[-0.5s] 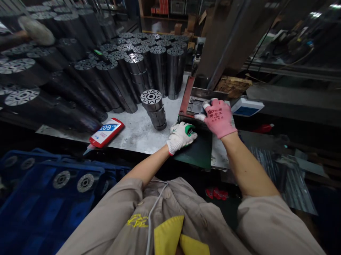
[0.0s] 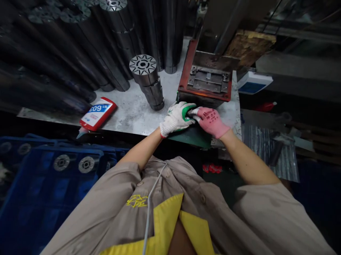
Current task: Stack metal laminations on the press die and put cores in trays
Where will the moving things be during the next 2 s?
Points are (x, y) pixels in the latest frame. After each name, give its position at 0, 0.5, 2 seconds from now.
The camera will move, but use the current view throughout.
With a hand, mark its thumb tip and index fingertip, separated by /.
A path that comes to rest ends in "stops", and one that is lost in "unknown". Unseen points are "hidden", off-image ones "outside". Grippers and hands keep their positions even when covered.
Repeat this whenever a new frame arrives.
round slotted metal lamination core: (190, 114) (190, 113) (192, 124)
right hand: (195, 116)/(193, 115) (197, 116)/(195, 111) (209, 121)/(210, 111)

